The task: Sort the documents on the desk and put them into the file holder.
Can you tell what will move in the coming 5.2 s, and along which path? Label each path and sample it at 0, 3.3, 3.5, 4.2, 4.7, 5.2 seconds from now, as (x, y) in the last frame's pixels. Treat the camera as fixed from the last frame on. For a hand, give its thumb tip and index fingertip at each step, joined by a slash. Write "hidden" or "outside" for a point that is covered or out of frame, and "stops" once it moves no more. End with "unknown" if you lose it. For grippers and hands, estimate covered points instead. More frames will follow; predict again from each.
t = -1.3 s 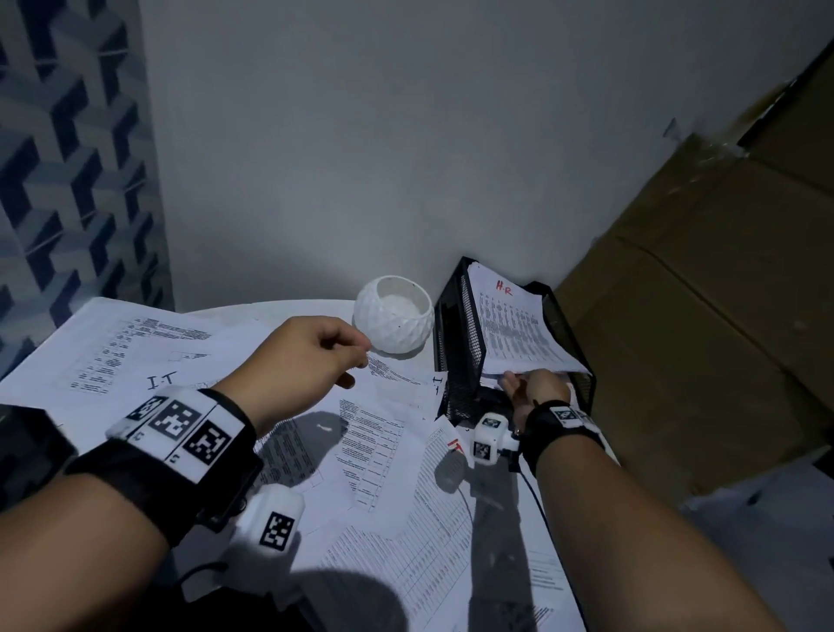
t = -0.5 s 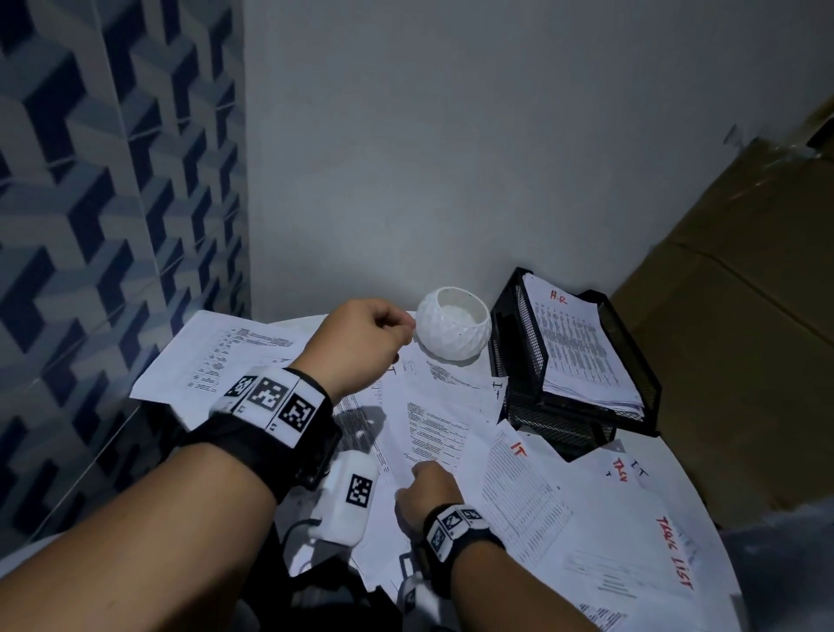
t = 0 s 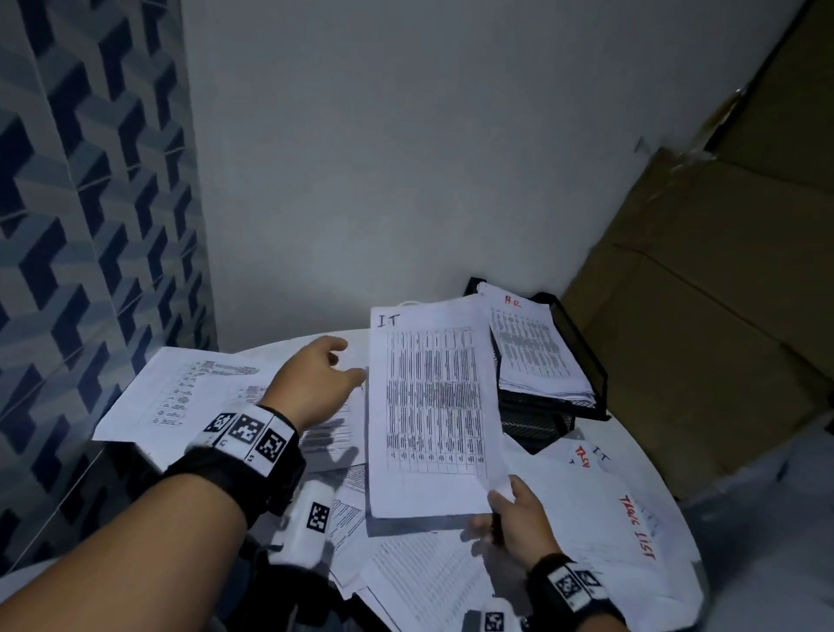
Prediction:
printed papers with large black I.T heading: (433, 407) (441, 431) (442, 432) (432, 429) (432, 430) (457, 429)
sheet marked TASK LIST in red: (599, 528) (569, 503) (564, 501) (555, 494) (560, 493) (565, 428)
printed sheet marked IT in red: (424, 573) (504, 432) (504, 434) (498, 432) (496, 432) hidden
left hand: (366, 368)/(347, 343) (388, 406)/(391, 394) (387, 407)/(390, 395) (379, 407)/(383, 397) (381, 406)/(385, 390) (413, 419)/(401, 420)
right hand: (491, 497)/(484, 486) (613, 538)/(604, 542) (593, 529)/(582, 538) (606, 532)/(626, 534) (631, 517)/(627, 512) (595, 443)/(594, 428)

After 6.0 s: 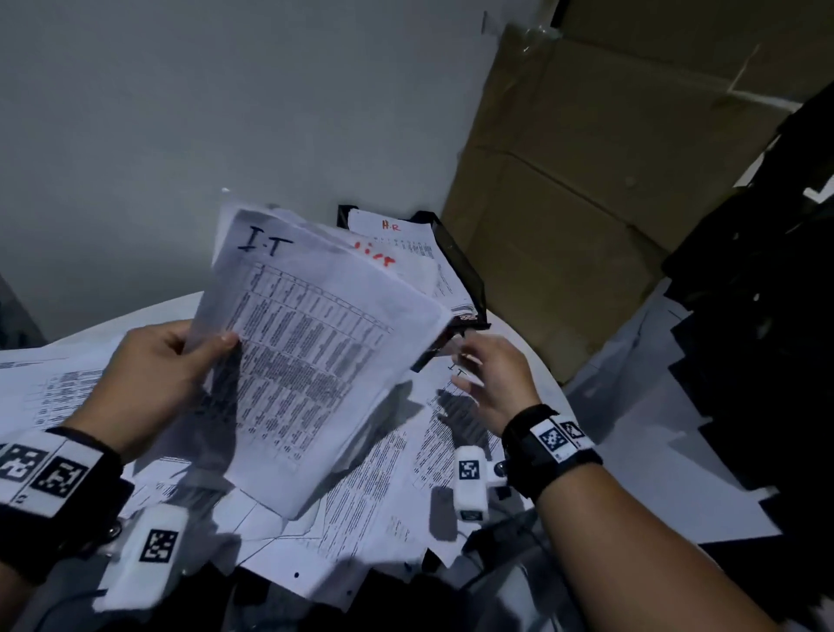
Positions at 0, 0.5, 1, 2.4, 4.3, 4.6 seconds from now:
printed papers with large black I.T heading: (302, 362) (263, 343) (267, 344) (293, 378) (269, 374) (268, 370)
sheet marked TASK LIST in red: (384, 265) (368, 246) (376, 236) hidden hidden hidden
printed sheet marked IT: (443, 450) (461, 428) (459, 433) (340, 190) hidden hidden
left hand: (236, 333)/(240, 355) (197, 310)/(195, 333) (199, 306)/(210, 317) (233, 341)/(246, 342) (215, 334)/(216, 342) (212, 334)/(210, 346)
right hand: (464, 334)/(464, 345) (453, 476)/(489, 454) (481, 475)/(484, 469) (386, 374)/(381, 352) unknown

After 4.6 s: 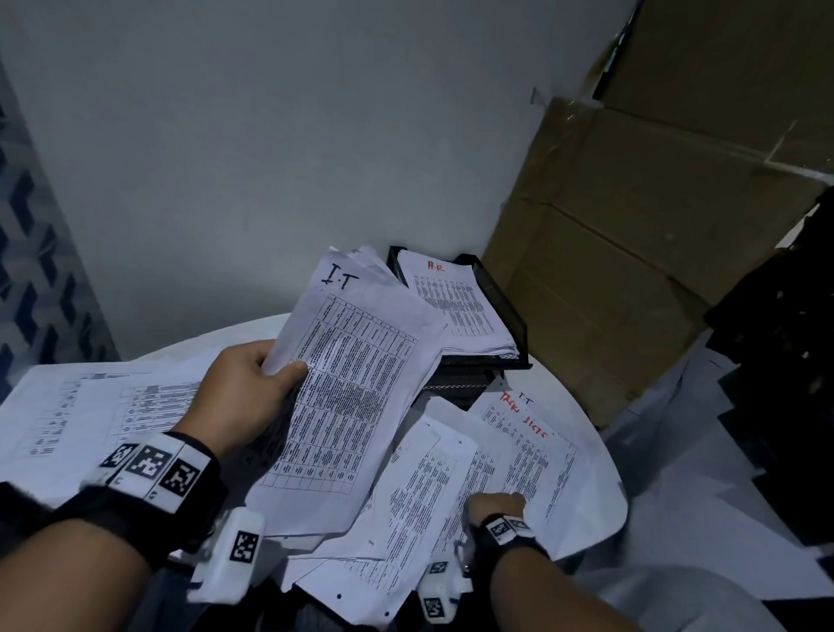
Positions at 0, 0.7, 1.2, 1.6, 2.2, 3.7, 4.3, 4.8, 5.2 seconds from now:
printed papers with large black I.T heading: (347, 395) (365, 377) (381, 368) (399, 372) (401, 426) (442, 407) (454, 378) stops
sheet with printed table: (478, 463) (521, 365) hidden hidden hidden hidden hidden hidden hidden
bunch of papers with printed tables: hidden hidden hidden hidden hidden (326, 448) (326, 448) (326, 448) (340, 424)
table sheet marked I.T: hidden hidden hidden hidden (178, 413) (178, 413) (178, 413) (178, 413) (199, 391)
left hand: (303, 360)/(300, 370) (300, 346)/(308, 354) (306, 353)/(317, 343) (345, 376)/(349, 358) (346, 409)/(354, 385) (316, 389)/(320, 386) (303, 402)/(304, 403) (298, 399)/(299, 402) (289, 389)/(294, 383)
right hand: (464, 506)/(464, 508) (558, 382)/(545, 368) (473, 384)/(450, 379) (427, 417)/(436, 429) (452, 427)/(454, 404) (484, 468)/(475, 464) (479, 387)/(474, 392) (382, 397)/(390, 413) (390, 382)/(392, 386)

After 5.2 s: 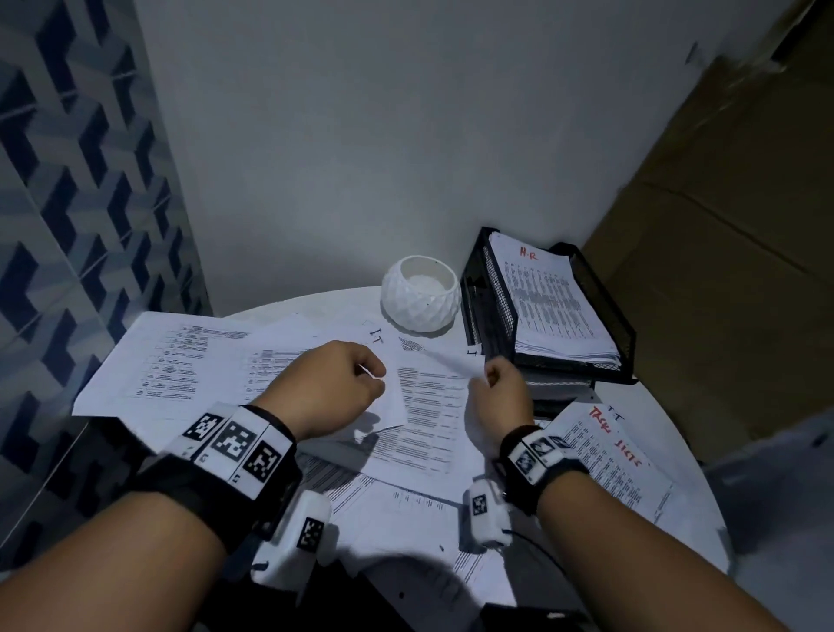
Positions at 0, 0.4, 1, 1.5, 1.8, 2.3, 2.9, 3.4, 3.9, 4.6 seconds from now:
bunch of papers with printed tables: (427, 420) (474, 450) (480, 345) (413, 339) (419, 366) (443, 389) (418, 413) (459, 410) (505, 457) (474, 449)
sheet with printed table: hidden hidden (424, 511) (445, 490) (552, 399) hidden hidden hidden hidden hidden
printed sheet with punched holes: (466, 591) (466, 591) (466, 591) (466, 591) (466, 591) (466, 591) (489, 524) (594, 447) hidden hidden
table sheet marked I.T: (293, 365) (311, 395) hidden hidden hidden hidden hidden hidden hidden hidden
left hand: (381, 376)/(387, 371) (440, 425)/(450, 385) (390, 302)/(400, 324) (331, 287)/(317, 324) (328, 303)/(332, 330) (346, 326)/(354, 330) (364, 334)/(374, 350) (385, 337)/(391, 360) (414, 356)/(434, 367) (405, 359)/(430, 364)
right hand: (478, 378)/(482, 385) (521, 419)/(502, 416) (533, 439)/(528, 449) (504, 474)/(501, 467) (604, 404)/(579, 395) (502, 433)/(492, 417) (533, 503)/(542, 511) (612, 400)/(619, 409) (582, 392)/(550, 383) (544, 413)/(504, 394)

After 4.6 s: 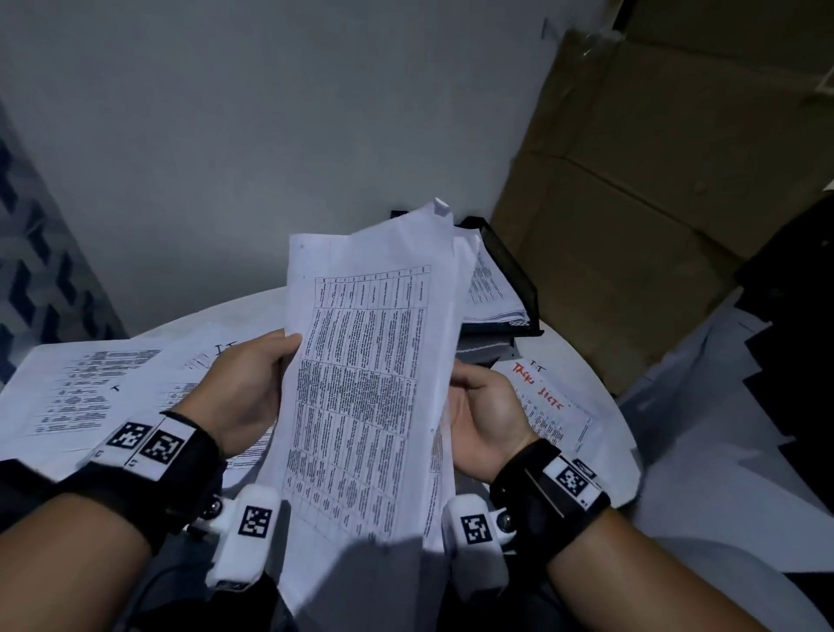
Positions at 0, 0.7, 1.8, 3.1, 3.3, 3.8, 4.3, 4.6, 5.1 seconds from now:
bunch of papers with printed tables: (365, 410) (370, 415) (360, 365) (362, 363) (351, 367) (332, 345) (344, 342) (385, 325) (378, 384)
table sheet with red TASK LISTS heading: (545, 407) (545, 407) (566, 322) hidden hidden hidden hidden hidden hidden
printed sheet with small IT heading: hidden hidden (578, 436) (556, 430) (595, 403) (489, 286) hidden hidden hidden
left hand: (298, 342)/(327, 343) (315, 376)/(295, 392) (296, 336)/(294, 341) (295, 334)/(289, 358) (289, 331)/(294, 341) (269, 314)/(285, 307) (266, 311)/(276, 308) (303, 322)/(266, 276) (322, 373)/(325, 324)
right hand: (433, 368)/(404, 360) (475, 391)/(470, 393) (516, 370)/(515, 368) (551, 471)/(552, 480) (610, 435)/(590, 416) (500, 365)/(491, 347) (445, 362)/(417, 368) (445, 362)/(441, 335) (437, 389)/(453, 347)

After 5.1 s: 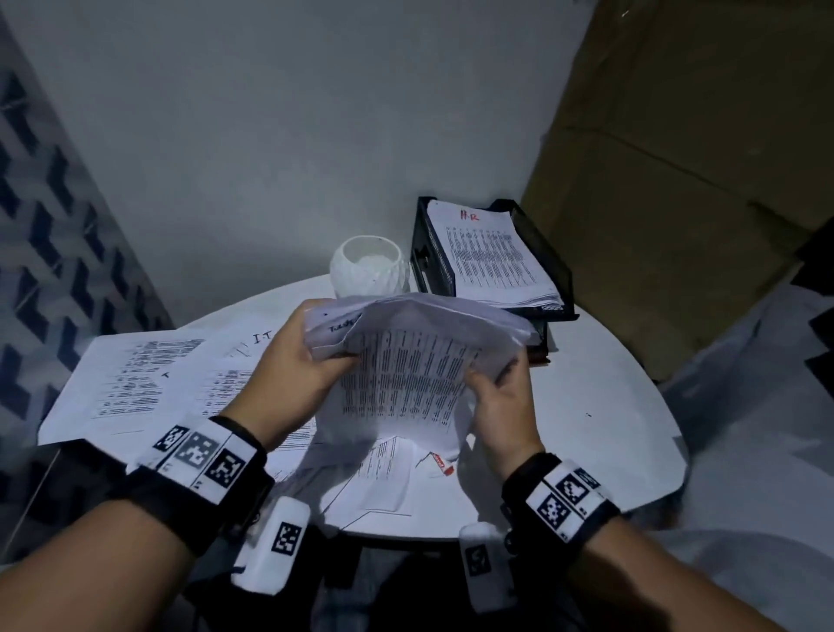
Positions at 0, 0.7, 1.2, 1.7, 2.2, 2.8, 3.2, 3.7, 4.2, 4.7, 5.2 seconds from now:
bunch of papers with printed tables: (407, 365) (380, 342) (348, 353) (459, 356) (489, 340) (452, 333) stops
table sheet marked I.T: (235, 384) (235, 384) (235, 384) (235, 384) (235, 384) (235, 384) (235, 384) (256, 401) (238, 407) (215, 378) (217, 342)
left hand: (352, 358)/(354, 310) (300, 311)/(311, 310) (283, 315)/(291, 317) (328, 327)/(330, 321) (311, 320)/(318, 326) (282, 295)/(290, 300) (260, 285)/(268, 291) (263, 292)/(273, 297) (257, 305)/(264, 310) (281, 349)/(287, 325) (237, 319)/(240, 322)
right hand: (467, 373)/(483, 331) (479, 382)/(509, 376) (450, 430)/(436, 421) (516, 431)/(510, 421) (524, 362)/(514, 354) (438, 355)/(432, 357) (319, 430)/(368, 368) (323, 427)/(373, 390) (367, 425)/(353, 419) (400, 327)/(393, 327) (380, 410)/(412, 382)

